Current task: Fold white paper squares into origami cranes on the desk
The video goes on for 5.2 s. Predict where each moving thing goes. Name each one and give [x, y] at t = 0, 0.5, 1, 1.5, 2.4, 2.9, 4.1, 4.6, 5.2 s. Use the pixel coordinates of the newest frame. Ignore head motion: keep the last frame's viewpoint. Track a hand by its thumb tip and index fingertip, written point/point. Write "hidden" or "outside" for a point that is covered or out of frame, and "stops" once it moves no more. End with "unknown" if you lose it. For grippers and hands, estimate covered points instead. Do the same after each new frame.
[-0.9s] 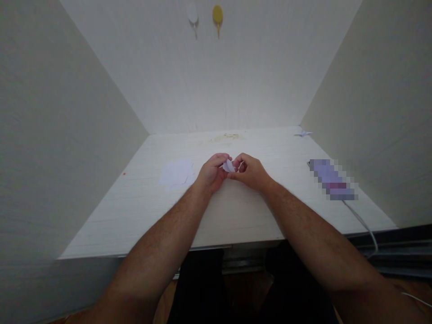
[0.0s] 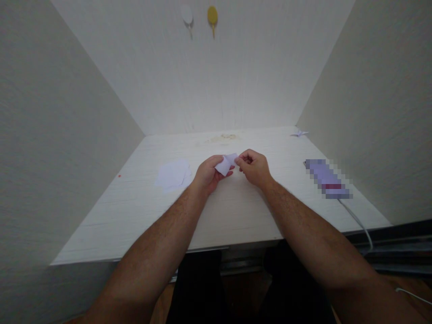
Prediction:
folded white origami paper: [226, 164] [232, 171] [228, 172] [226, 171] [229, 169] stops
left hand: [224, 158]/[226, 157] [231, 164]/[230, 168] [229, 163]/[228, 167] [230, 162]/[227, 165] [229, 163]/[227, 162] [228, 163]/[227, 162] [229, 164]/[229, 164] [228, 163]/[228, 165] [229, 168]/[231, 170]
right hand: [236, 159]/[239, 162] [234, 162]/[235, 162] [233, 165]/[229, 162] [235, 167]/[229, 164] [232, 165]/[235, 164] [232, 165]/[236, 165] [230, 167]/[235, 169] [231, 168]/[236, 171] [231, 170]/[235, 173]

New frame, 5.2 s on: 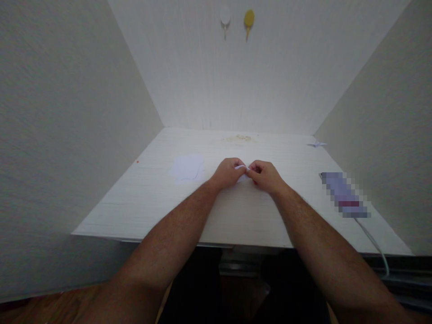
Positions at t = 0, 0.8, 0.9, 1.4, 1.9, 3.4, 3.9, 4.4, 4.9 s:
folded white origami paper: [245, 169] [245, 169] [245, 168] [243, 168] [245, 173] [244, 179] [243, 177] [242, 169] [241, 166]
left hand: [245, 168]/[245, 171] [241, 165]/[241, 167] [241, 164]/[241, 166] [241, 162]/[240, 165] [246, 168]/[244, 170] [249, 170]/[245, 172] [247, 168]/[243, 169] [242, 161]/[239, 163] [240, 161]/[237, 161]
right hand: [246, 171]/[250, 175] [253, 169]/[255, 172] [254, 168]/[256, 171] [257, 165]/[259, 166] [251, 169]/[253, 172] [249, 171]/[251, 174] [252, 170]/[252, 173] [257, 164]/[259, 167] [254, 169]/[249, 158]

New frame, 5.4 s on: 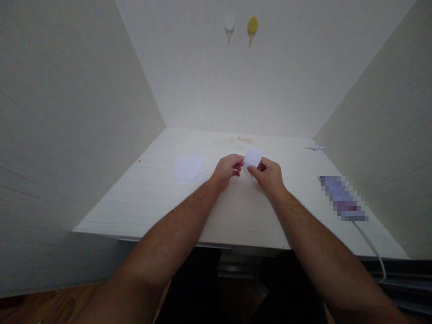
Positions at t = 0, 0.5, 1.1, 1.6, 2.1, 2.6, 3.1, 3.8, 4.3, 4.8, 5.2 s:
folded white origami paper: [252, 159] [250, 172] [249, 175] [245, 175] [242, 174] [241, 174] [241, 174] [245, 180] [244, 179] [245, 176] [246, 176]
left hand: [243, 159]/[244, 162] [245, 169]/[246, 171] [243, 171]/[244, 175] [241, 170]/[241, 171] [241, 168]/[239, 168] [244, 166]/[240, 167] [244, 166]/[240, 168] [246, 171]/[243, 174] stops
right hand: [249, 168]/[254, 172] [250, 168]/[250, 168] [249, 169]/[247, 168] [251, 171]/[245, 169] [250, 174]/[244, 169] [248, 173]/[243, 170] [248, 172]/[242, 170] [247, 172]/[250, 175] [246, 172]/[249, 176] [248, 170]/[253, 173] [248, 170]/[253, 174]

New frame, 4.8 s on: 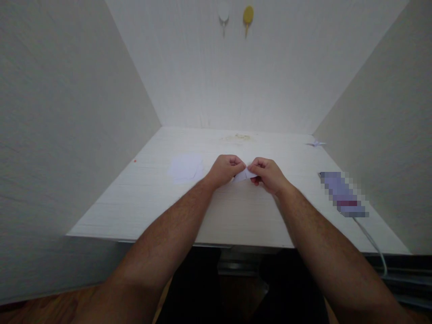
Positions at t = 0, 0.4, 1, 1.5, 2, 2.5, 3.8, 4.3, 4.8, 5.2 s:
left hand: [245, 166]/[242, 170] [245, 166]/[243, 170] [245, 170]/[244, 173] [247, 175]/[244, 176] [244, 172]/[242, 173] [243, 170]/[241, 171] [246, 169]/[245, 172] [243, 164]/[241, 167] [241, 163]/[240, 159] [243, 163]/[242, 160]
right hand: [247, 167]/[252, 170] [247, 168]/[252, 171] [246, 169]/[251, 172] [247, 168]/[249, 172] [246, 169]/[250, 173] [251, 167]/[258, 175] [249, 170]/[253, 175] [252, 170]/[255, 173] [251, 165]/[254, 161] [246, 166]/[251, 163]

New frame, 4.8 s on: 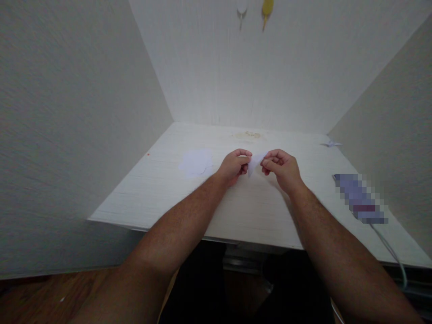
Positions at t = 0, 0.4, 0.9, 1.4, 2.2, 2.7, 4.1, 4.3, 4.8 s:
folded white origami paper: [256, 164] [257, 163] [257, 162] [255, 163] [258, 160] [261, 162] stops
left hand: [252, 160]/[251, 156] [253, 160]/[252, 157] [253, 161]/[252, 157] [254, 161]/[252, 157] [253, 160]/[252, 158] [254, 160]/[256, 162] [267, 163]/[262, 159] [267, 168]/[264, 161] [263, 165]/[264, 159]
right hand: [262, 163]/[265, 159] [257, 164]/[262, 161] [258, 165]/[261, 163] [256, 165]/[260, 165] [260, 164]/[262, 162] [261, 165]/[262, 167] [263, 164]/[265, 167] [263, 165]/[264, 165] [264, 162]/[263, 159]

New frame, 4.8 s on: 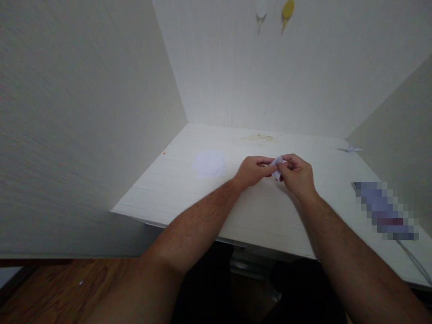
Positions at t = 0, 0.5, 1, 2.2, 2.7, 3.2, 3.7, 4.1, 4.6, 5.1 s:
folded white origami paper: [277, 166] [273, 166] [277, 162] [277, 157] [280, 160] [280, 157] [278, 158] [278, 160] [274, 154] [273, 151]
left hand: [276, 168]/[277, 162] [272, 169]/[275, 159] [275, 165]/[275, 155] [271, 157]/[269, 151] [275, 163]/[277, 161] [273, 160]/[273, 160] [270, 159]/[271, 158] [271, 156]/[268, 155] [271, 154]/[266, 150] [270, 153]/[265, 150]

